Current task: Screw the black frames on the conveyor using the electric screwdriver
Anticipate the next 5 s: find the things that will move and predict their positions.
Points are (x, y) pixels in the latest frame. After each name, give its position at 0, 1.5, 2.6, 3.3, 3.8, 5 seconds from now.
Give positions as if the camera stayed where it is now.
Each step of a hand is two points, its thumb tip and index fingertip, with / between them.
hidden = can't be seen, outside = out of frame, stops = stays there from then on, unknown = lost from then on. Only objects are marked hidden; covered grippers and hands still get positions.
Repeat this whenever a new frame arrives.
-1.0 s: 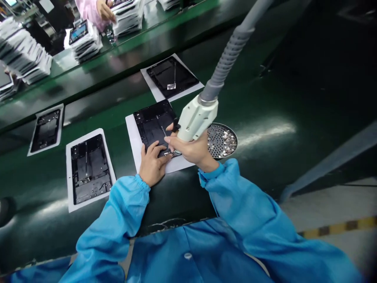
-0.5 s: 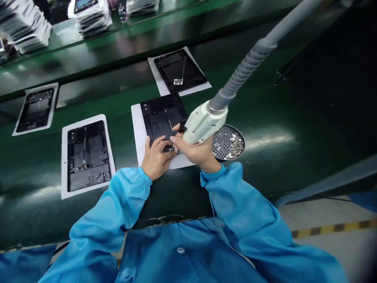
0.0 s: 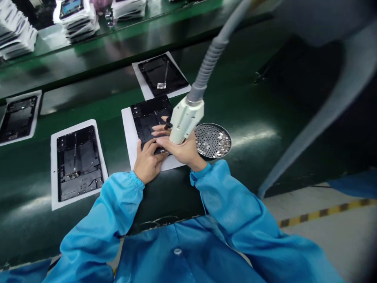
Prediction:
pale green electric screwdriver: (186, 119) (227, 91) (185, 118) (183, 123) (211, 107) (202, 102)
black tablet frame on white sheet: (153, 122) (153, 122) (153, 122) (153, 122) (153, 122) (146, 140)
left hand: (164, 157)/(169, 155) (163, 156)/(167, 154) (165, 158)/(165, 151) (165, 158)/(165, 153) (164, 163)/(163, 154) (130, 148)/(123, 156)
right hand: (157, 141)/(159, 130) (186, 113)/(193, 107) (154, 140)/(160, 135) (152, 145)/(158, 139) (170, 127)/(176, 124) (188, 125)/(186, 124)

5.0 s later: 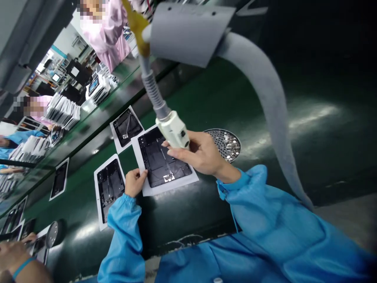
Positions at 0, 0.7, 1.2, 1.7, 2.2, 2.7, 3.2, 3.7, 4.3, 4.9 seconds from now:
pale green electric screwdriver: (173, 130) (153, 160) (152, 158) (163, 145) (206, 109) (217, 104) (207, 108) (206, 110) (200, 112) (207, 112)
black tablet frame on white sheet: (163, 158) (143, 100) (144, 112) stops
black tablet frame on white sheet: (127, 127) (127, 127) (124, 122) (117, 129) (164, 153) (164, 154) (158, 154) stops
left hand: (146, 171)/(143, 179) (135, 106)/(134, 107) (128, 138)/(129, 135) (129, 138)/(129, 137) (182, 177)/(188, 170) (183, 181)/(185, 179) (184, 182)/(186, 181) (184, 182)/(185, 182) (166, 173)/(166, 167) (175, 175)/(175, 176)
right hand: (166, 151)/(170, 148) (161, 169)/(158, 166) (162, 171)/(145, 146) (166, 159)/(158, 147) (184, 136)/(186, 127) (187, 127)/(191, 118) (182, 130)/(185, 121) (182, 131)/(185, 124) stops

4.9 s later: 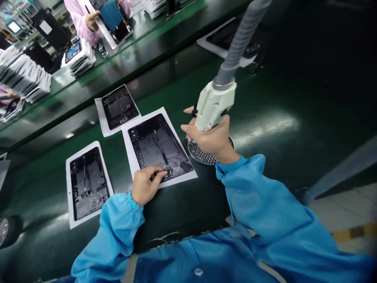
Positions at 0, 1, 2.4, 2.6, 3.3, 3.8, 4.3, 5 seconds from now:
pale green electric screwdriver: (214, 105) (235, 99) (241, 92) (230, 94) (216, 100) (230, 101) (170, 135) (169, 141)
left hand: (164, 171)/(164, 172) (169, 173)/(167, 174) (167, 170)/(169, 170) (167, 173)/(169, 172) (166, 173)/(169, 171) (165, 166)/(163, 161) (166, 169)/(165, 161) (166, 170)/(165, 163)
right hand: (182, 126)/(186, 115) (178, 132)/(186, 118) (186, 121)/(198, 114) (185, 119)/(192, 113) (181, 123)/(187, 114) (176, 127)/(183, 117) (147, 154)/(152, 152) (144, 160)/(150, 153)

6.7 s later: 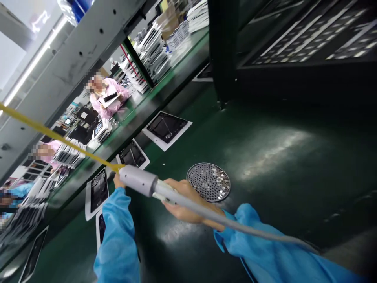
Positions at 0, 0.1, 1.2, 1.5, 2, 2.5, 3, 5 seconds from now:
pale green electric screwdriver: (165, 193) (162, 192) (168, 183) (196, 143) (189, 147) (188, 148) (185, 149) (175, 164)
black tablet frame on white sheet: hidden (131, 156) (123, 164) stops
black tablet frame on white sheet: (166, 127) (166, 127) (160, 162) (164, 190) (165, 191) (163, 187) stops
right hand: (165, 201)/(159, 194) (165, 202)/(157, 195) (170, 195)/(161, 184) (179, 169)/(182, 164) (175, 164)/(176, 157) (175, 165)/(175, 157) (174, 166)/(175, 159) (164, 190)/(168, 176)

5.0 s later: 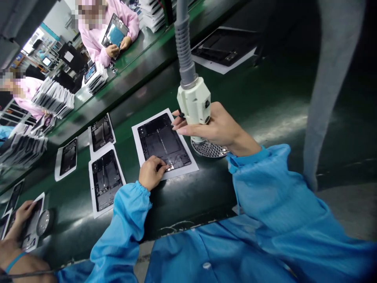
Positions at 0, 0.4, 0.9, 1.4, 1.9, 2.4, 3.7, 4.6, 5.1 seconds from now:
pale green electric screwdriver: (195, 104) (170, 130) (170, 136) (187, 117) (214, 91) (206, 97) (168, 137) (198, 116) (198, 125)
left hand: (167, 167)/(166, 168) (168, 166)/(170, 164) (171, 166)/(174, 162) (171, 166)/(174, 163) (169, 166)/(169, 159) (169, 166)/(168, 159) (168, 167)/(171, 160) (164, 172)/(165, 165) (143, 162)/(141, 168)
right hand: (174, 133)/(178, 122) (148, 154)/(155, 145) (153, 153)/(156, 149) (160, 142)/(163, 133) (183, 115)/(188, 108) (181, 119)/(184, 113) (151, 156)/(152, 148) (169, 138)/(171, 129) (171, 144)/(171, 137)

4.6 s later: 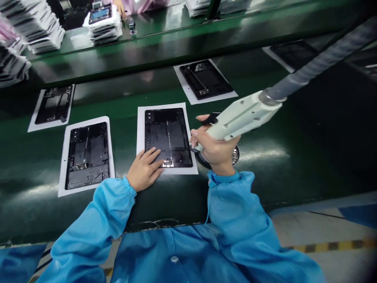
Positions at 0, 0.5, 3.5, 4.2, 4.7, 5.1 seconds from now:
pale green electric screwdriver: (243, 117) (234, 128) (186, 137) (205, 124) (267, 98) (251, 104)
black tablet frame on white sheet: (168, 138) (168, 136) (125, 84) stops
black tablet frame on white sheet: (205, 79) (205, 79) (189, 72) (186, 99) (184, 122) (179, 122)
left hand: (160, 164)/(161, 158) (139, 147)/(135, 153) (173, 106)/(174, 105) unknown
right hand: (191, 130)/(199, 121) (192, 137)/(196, 130) (174, 146)/(177, 130) (197, 129)/(194, 124) (226, 110)/(229, 108) (214, 116)/(218, 112)

